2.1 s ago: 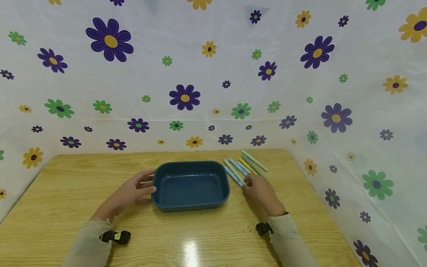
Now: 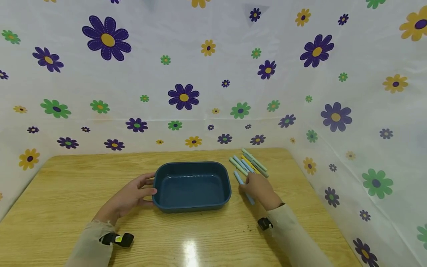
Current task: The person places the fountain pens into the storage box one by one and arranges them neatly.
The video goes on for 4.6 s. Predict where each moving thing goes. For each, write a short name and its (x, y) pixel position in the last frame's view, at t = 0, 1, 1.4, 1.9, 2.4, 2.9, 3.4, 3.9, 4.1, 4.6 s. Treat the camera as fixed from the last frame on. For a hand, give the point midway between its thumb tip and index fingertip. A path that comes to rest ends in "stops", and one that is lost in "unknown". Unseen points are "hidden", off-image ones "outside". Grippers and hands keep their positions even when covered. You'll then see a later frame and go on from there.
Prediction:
light blue fountain pen: (244, 188) (241, 188) (240, 188) (241, 185) (239, 177) (242, 175) (242, 171) stops
right hand: (245, 186) (241, 179) (237, 179) (239, 177) (238, 163) (241, 162) (241, 160) stops

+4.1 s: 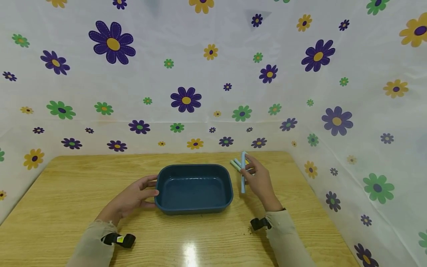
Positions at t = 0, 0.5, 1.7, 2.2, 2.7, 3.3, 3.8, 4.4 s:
light blue fountain pen: (244, 173) (241, 171) (219, 173) (198, 181) (182, 188) (177, 192) (175, 191) (173, 192)
right hand: (243, 161) (241, 160) (219, 161) (198, 169) (184, 179) (179, 184) (177, 186) (174, 187)

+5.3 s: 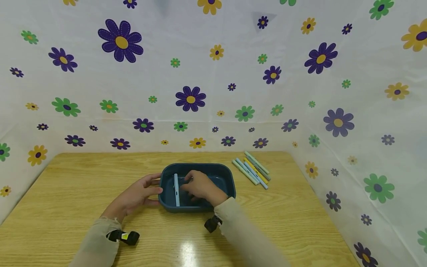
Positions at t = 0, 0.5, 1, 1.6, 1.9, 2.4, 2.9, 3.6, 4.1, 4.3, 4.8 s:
pale green fountain pen: (245, 172) (245, 172) (245, 172) (245, 174) (246, 178) (248, 185) (249, 185) (251, 191) (252, 194) stops
right hand: (185, 183) (222, 167) (251, 173) (250, 178) (251, 183) (254, 189) (253, 190) (250, 187) stops

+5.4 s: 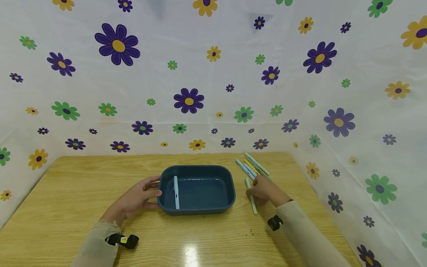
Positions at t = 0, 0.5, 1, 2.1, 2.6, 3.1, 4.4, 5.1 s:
pale green fountain pen: (251, 196) (252, 197) (253, 184) (260, 174) (262, 172) (260, 171) (220, 178) (197, 191)
right hand: (250, 189) (251, 192) (252, 172) (262, 161) (265, 160) (262, 159) (220, 165) (197, 183)

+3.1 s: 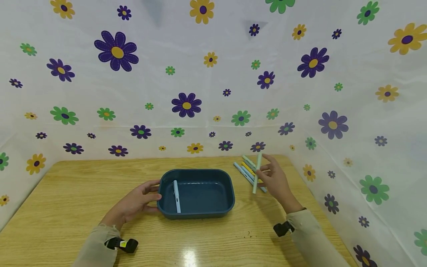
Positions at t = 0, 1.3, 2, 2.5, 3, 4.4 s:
pale green fountain pen: (257, 174) (217, 181) (195, 194) (187, 196) stops
right hand: (259, 161) (218, 168) (195, 185) (187, 189) (189, 186) (265, 174)

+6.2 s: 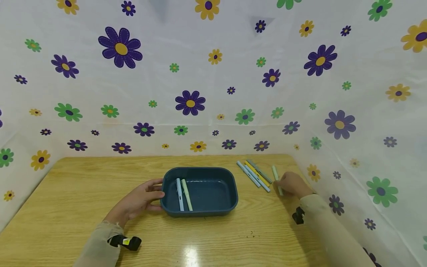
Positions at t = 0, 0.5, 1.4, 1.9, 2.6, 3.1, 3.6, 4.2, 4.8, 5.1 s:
pale green fountain pen: (278, 181) (278, 182) (275, 181) (277, 181) (275, 172) (273, 168) (273, 165) (267, 165) (256, 167) (246, 170)
right hand: (279, 184) (277, 180) (272, 177) (275, 177) (273, 166) (272, 160) (273, 157) (267, 157) (255, 160) (246, 162)

